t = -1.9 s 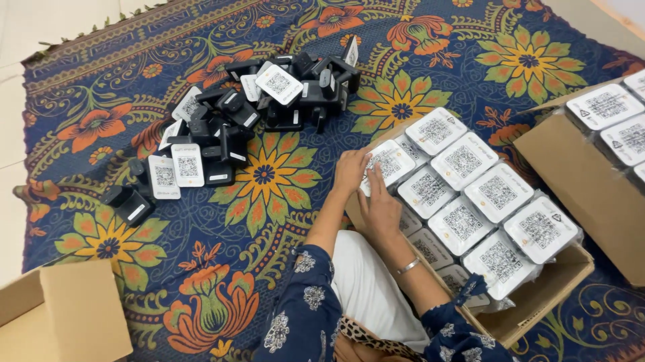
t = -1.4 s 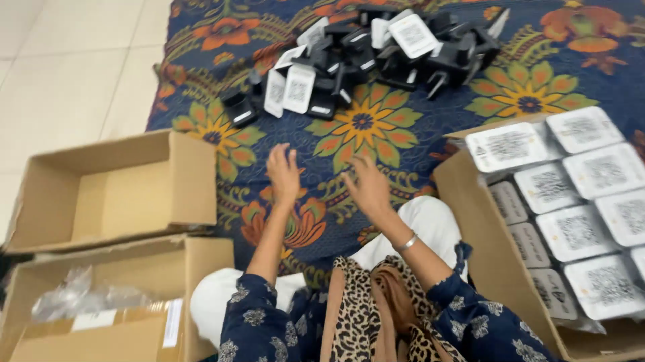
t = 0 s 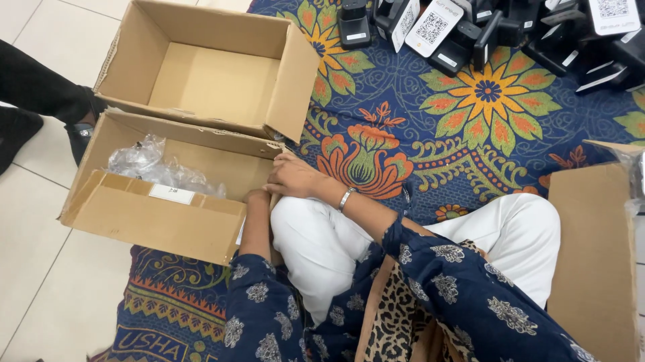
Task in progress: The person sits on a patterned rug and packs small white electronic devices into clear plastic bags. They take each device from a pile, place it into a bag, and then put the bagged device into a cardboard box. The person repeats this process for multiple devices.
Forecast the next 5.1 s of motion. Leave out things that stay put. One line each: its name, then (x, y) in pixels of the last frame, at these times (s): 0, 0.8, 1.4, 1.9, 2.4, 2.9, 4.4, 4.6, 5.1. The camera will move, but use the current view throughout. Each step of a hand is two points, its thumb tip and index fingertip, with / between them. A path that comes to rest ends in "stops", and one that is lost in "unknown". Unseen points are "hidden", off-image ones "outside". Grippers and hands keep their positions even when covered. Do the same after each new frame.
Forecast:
clear plastic bag: hidden (416, 156) (442, 155) (453, 161) (484, 176) (498, 184) (400, 133) (389, 134) (381, 139)
black and white QR code device: (488, 40) (488, 40) (488, 40) (488, 40) (488, 40) (488, 40) (488, 40) (488, 40) (474, 82)
left hand: (263, 187)/(261, 182) (404, 127)/(405, 128) (412, 133)/(416, 130) (376, 133)/(382, 129) (400, 138)/(406, 137) (441, 137)/(439, 136) (437, 175)/(420, 148) (423, 189)/(416, 157) (411, 175)/(412, 160)
right hand: (268, 188)/(271, 186) (464, 169)/(456, 151) (477, 190)/(431, 202) (525, 189)/(515, 193) (555, 200)/(524, 185) (630, 238)/(571, 202) (440, 170)/(438, 155) (448, 170)/(439, 173) (470, 88)/(460, 89)

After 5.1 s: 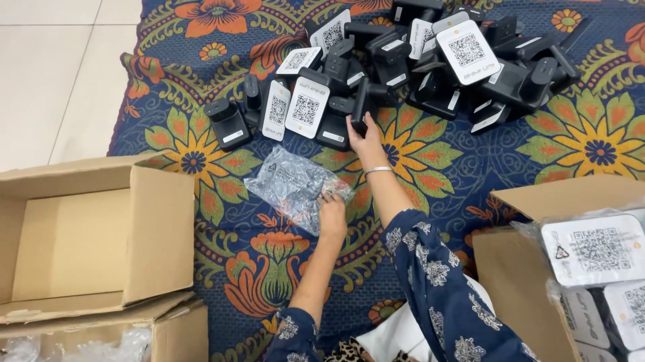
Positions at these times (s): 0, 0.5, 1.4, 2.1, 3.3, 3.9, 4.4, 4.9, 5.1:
clear plastic bag: (294, 187) (294, 182) (272, 243) (315, 292) (335, 274) (320, 302) (325, 288) (329, 277) (336, 272)
black and white QR code device: (367, 104) (386, 179) (370, 239) (353, 274) (319, 269) (322, 326) (324, 310) (331, 305) (335, 299)
left hand: (334, 213)/(330, 198) (326, 199)/(327, 192) (291, 223)/(287, 211) (300, 232)/(304, 229) (362, 274)/(366, 263) (284, 245)/(285, 230) (287, 229)/(285, 219) (290, 249)/(282, 225) (312, 241)/(320, 228)
right hand: (365, 111)/(357, 114) (384, 199)/(400, 194) (383, 242)/(381, 230) (378, 259)/(372, 231) (345, 227)/(345, 230) (333, 255)/(317, 248) (367, 248)/(367, 246) (368, 255)/(369, 230) (364, 247)/(354, 240)

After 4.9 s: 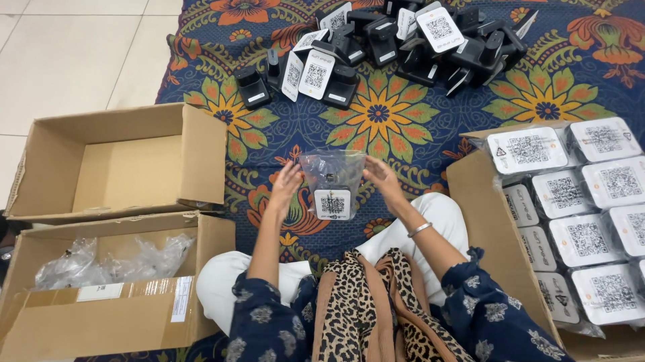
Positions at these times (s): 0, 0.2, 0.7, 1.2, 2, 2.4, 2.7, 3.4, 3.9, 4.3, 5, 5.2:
clear plastic bag: (332, 179) (337, 182) (339, 195) (342, 199) (381, 173) (540, 193) (557, 192) (544, 191) (522, 190) stops
black and white QR code device: (333, 202) (336, 204) (337, 206) (341, 205) (382, 169) (541, 190) (557, 191) (543, 190) (523, 188) stops
clear plastic bag: hidden hidden hidden hidden hidden hidden hidden hidden hidden hidden (167, 247) (151, 248)
left hand: (299, 173)/(291, 162) (316, 172)/(323, 167) (331, 175)/(334, 177) (349, 194)/(348, 176) (358, 141)/(364, 151) (529, 158)/(530, 166) (529, 180)/(534, 166) (514, 179)/(544, 166) (356, 158)/(362, 139) (169, 214)/(160, 207) (207, 235)/(181, 226) (172, 227)/(155, 220)
right hand: (363, 171)/(364, 157) (360, 171)/(352, 168) (340, 173)/(333, 158) (342, 176)/(340, 171) (396, 183)/(404, 154) (517, 217)/(546, 194) (527, 208)/(547, 192) (505, 200)/(523, 189) (394, 192)/(395, 185) (210, 225)/(205, 221) (193, 244)/(201, 239) (193, 244)/(204, 239)

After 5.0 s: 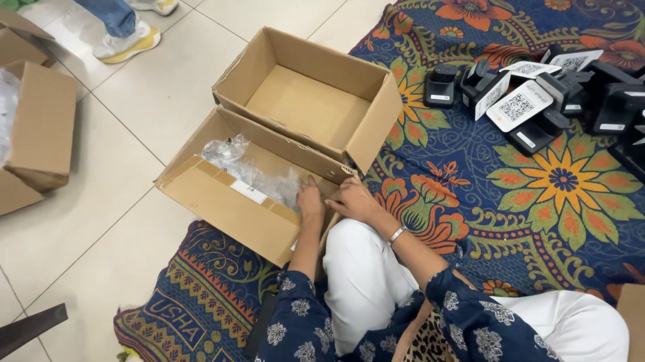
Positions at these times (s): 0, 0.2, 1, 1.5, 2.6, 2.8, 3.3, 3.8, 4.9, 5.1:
clear plastic bag: (290, 189) (284, 184) (524, 180) (482, 174) (482, 189) (521, 208) (531, 236) (564, 256) (510, 210) (486, 192)
left hand: (324, 200)/(310, 180) (308, 178)/(300, 164) (483, 149)/(481, 145) (450, 145)/(446, 138) (425, 149)/(425, 143) (455, 167)/(473, 144) (509, 165)/(518, 156) (527, 189)/(524, 198) (463, 150)/(456, 148) (445, 141)/(438, 133)
right hand: (327, 206)/(333, 204) (326, 205)/(334, 206) (598, 196)/(554, 173) (505, 184)/(498, 186) (516, 214)/(496, 183) (584, 247)/(542, 189) (513, 252)/(505, 231) (587, 246)/(523, 212) (610, 236)/(563, 202) (567, 214)/(546, 187)

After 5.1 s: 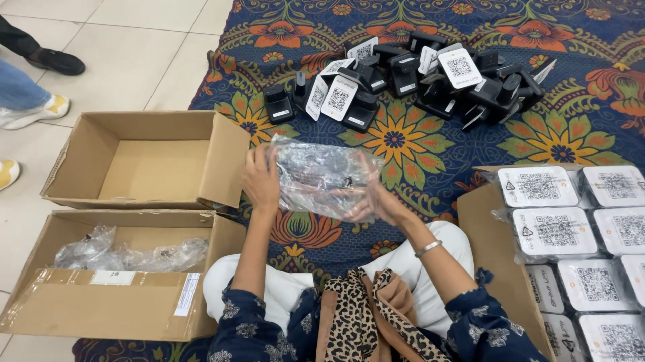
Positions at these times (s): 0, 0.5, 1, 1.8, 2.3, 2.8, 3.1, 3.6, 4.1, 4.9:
clear plastic bag: (324, 179) (307, 188) (304, 187) (301, 191) (296, 207) (308, 196) (340, 190) (356, 206) (350, 212) (347, 177)
black and white QR code device: (360, 112) (360, 112) (360, 112) (350, 141) (357, 210) (382, 203) (410, 191) (395, 183) (380, 203) (378, 194)
left hand: (274, 152)/(266, 147) (335, 199)/(332, 175) (343, 193)/(339, 180) (341, 191)/(337, 186) (333, 214)/(331, 206) (324, 189)/(322, 185) (331, 184)/(339, 173) (349, 186)/(359, 173) (343, 190)/(355, 171) (378, 215)/(398, 193)
right hand: (377, 171)/(366, 154) (353, 182)/(346, 171) (350, 156)/(368, 148) (339, 166)/(352, 143) (349, 243)/(358, 217) (383, 218)/(396, 208) (432, 202)/(421, 198) (435, 184)/(415, 177) (412, 202)/(403, 198) (403, 202)/(401, 196)

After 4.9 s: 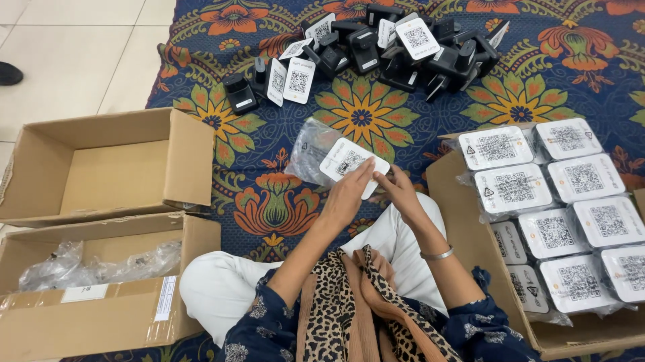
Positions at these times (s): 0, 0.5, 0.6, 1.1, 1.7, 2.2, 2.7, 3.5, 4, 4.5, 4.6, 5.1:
clear plastic bag: (321, 153) (319, 149) (326, 154) (319, 190) (317, 198) (325, 190) (325, 189) (329, 196) (334, 196) (331, 194) (337, 187) (508, 190)
black and white QR code device: (353, 166) (338, 159) (332, 161) (316, 195) (316, 211) (323, 209) (323, 209) (329, 206) (336, 203) (332, 189) (339, 183) (515, 187)
left hand: (355, 186)/(372, 162) (354, 193)/(374, 169) (356, 194)/(378, 170) (348, 187)/(349, 161) (299, 182)/(320, 168) (295, 166)/(296, 164) (281, 152)/(276, 144) (321, 179)/(324, 181) (343, 195)/(335, 180) (318, 171)/(316, 173) (322, 162)/(322, 166) (504, 164)/(501, 159)
right hand: (378, 171)/(376, 167) (369, 170)/(359, 170) (367, 170)/(358, 169) (326, 180)/(335, 179) (346, 183)/(323, 183) (359, 176)/(357, 173) (364, 144)/(367, 137) (334, 172)/(328, 172) (333, 181)/(331, 178) (340, 173)/(340, 169) (340, 191)/(344, 161) (474, 213)/(502, 188)

